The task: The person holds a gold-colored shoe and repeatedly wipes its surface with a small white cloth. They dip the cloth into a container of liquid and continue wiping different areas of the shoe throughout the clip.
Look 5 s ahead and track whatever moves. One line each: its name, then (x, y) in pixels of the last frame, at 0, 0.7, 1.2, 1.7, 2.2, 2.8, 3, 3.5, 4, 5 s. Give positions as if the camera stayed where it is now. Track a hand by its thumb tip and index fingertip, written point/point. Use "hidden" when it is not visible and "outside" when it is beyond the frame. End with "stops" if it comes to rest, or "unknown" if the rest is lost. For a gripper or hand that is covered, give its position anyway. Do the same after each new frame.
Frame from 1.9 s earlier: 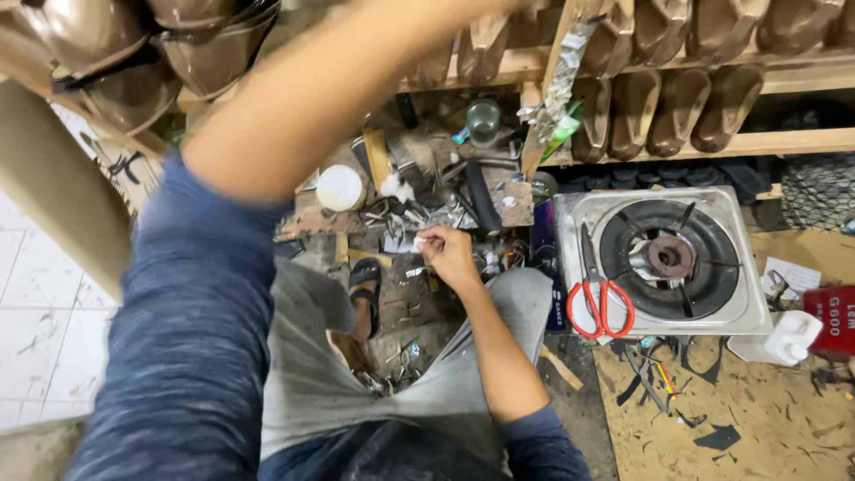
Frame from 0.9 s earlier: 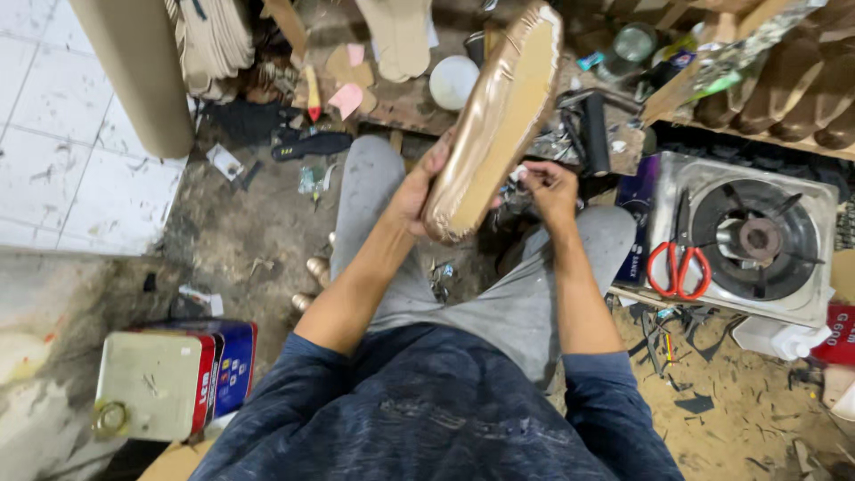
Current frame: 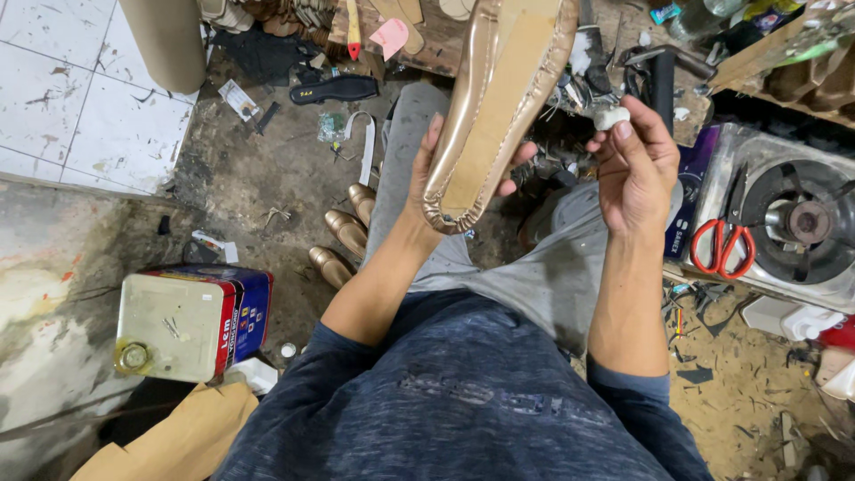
gold shoe on a last: (500, 100) (471, 120) (421, 173) (424, 190) (444, 146) (485, 125) (487, 119) (478, 121) (488, 137) (493, 131)
small white cloth wad: (611, 118) (586, 81) (558, 33) (535, 39) (528, 58) (509, 103) (482, 155) (475, 167) (531, 74) (528, 100)
left hand: (432, 113)/(508, 103) (420, 151)/(483, 126) (383, 184)/(435, 164) (387, 203)/(403, 183) (390, 179)/(392, 144) (419, 166)/(429, 105) (428, 155)/(431, 106) (427, 151)/(425, 104) (430, 170)/(440, 112) (432, 183)/(440, 116)
right hand: (622, 128)/(626, 105) (596, 83)/(601, 62) (560, 34)/(566, 17) (531, 46)/(533, 27) (559, 8)/(566, 2) (513, 113)/(532, 97) (491, 158)/(501, 143) (474, 193)/(484, 184) (540, 96)/(546, 83) (549, 97)/(561, 87)

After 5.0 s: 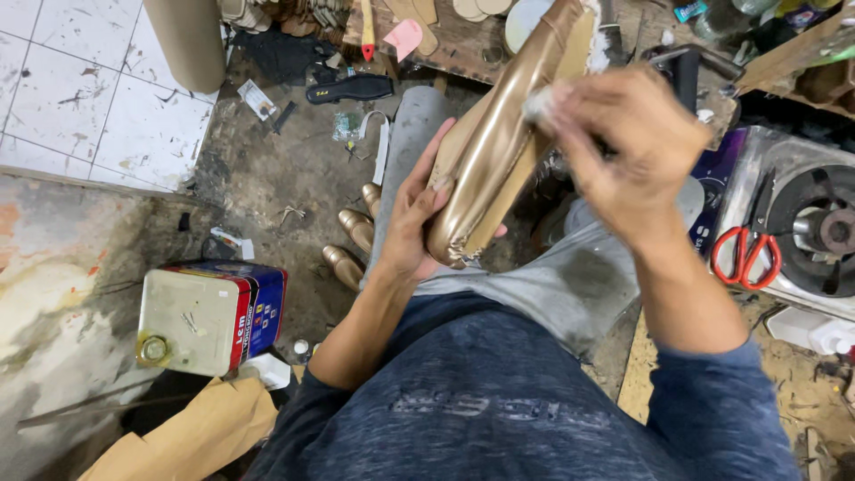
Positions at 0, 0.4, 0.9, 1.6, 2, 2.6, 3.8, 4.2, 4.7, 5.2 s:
gold shoe on a last: (508, 134) (544, 152) (460, 145) (450, 155) (491, 130) (504, 140) (499, 187) (502, 185) (504, 185) (510, 199)
small white cloth wad: (540, 106) (689, 15) (589, 11) (568, 38) (526, 135) (525, 179) (536, 187) (536, 170) (535, 159) (529, 168)
left hand: (441, 188)/(453, 119) (415, 248)/(480, 125) (444, 202)/(396, 128) (461, 202)/(420, 144) (493, 183)/(470, 131) (505, 177)/(497, 129) (508, 226)/(511, 139) (516, 226)/(498, 138) (517, 228)/(503, 147) (511, 228)/(509, 159)
right hand: (562, 103)/(574, 92) (710, 33)/(678, 15) (600, 24)/(605, 12) (566, 40)/(573, 22) (541, 131)/(551, 112) (540, 168)/(547, 157) (579, 180)/(555, 167) (554, 172)/(553, 160) (541, 175)/(553, 155) (543, 170)/(547, 155)

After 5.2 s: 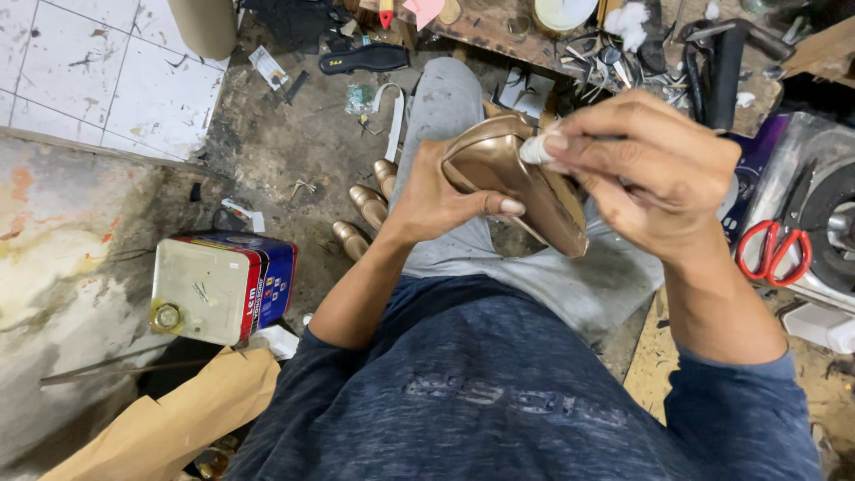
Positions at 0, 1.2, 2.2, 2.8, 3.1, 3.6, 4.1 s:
gold shoe on a last: (518, 180) (496, 162) (449, 167) (441, 155) (475, 141) (489, 137) (491, 132)
small white cloth wad: (537, 150) (556, 91) (591, 14) (589, 17) (545, 41) (541, 72) (507, 139)
left hand: (517, 210)/(519, 140) (471, 163)/(485, 111) (398, 149)/(457, 129) (390, 147)/(448, 127) (440, 151)/(443, 101) (468, 157)/(453, 93) (465, 136)/(454, 83)
right hand: (552, 152)/(557, 136) (560, 103)/(567, 92) (593, 21)/(599, 3) (589, 15)/outside (563, 45)/(575, 21) (561, 73)/(568, 52) (523, 141)/(525, 129)

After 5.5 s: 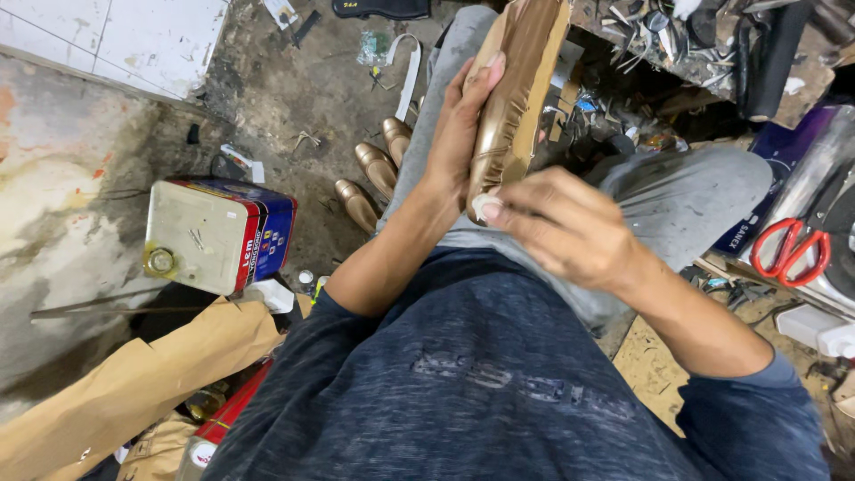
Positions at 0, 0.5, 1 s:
small white cloth wad: (485, 206) (517, 147) (480, 209)
left hand: (495, 60)/(496, 49) (498, 74)/(493, 47) (489, 82)/(493, 58)
right hand: (506, 209)/(501, 193) (524, 164)/(532, 157) (496, 215)/(503, 205)

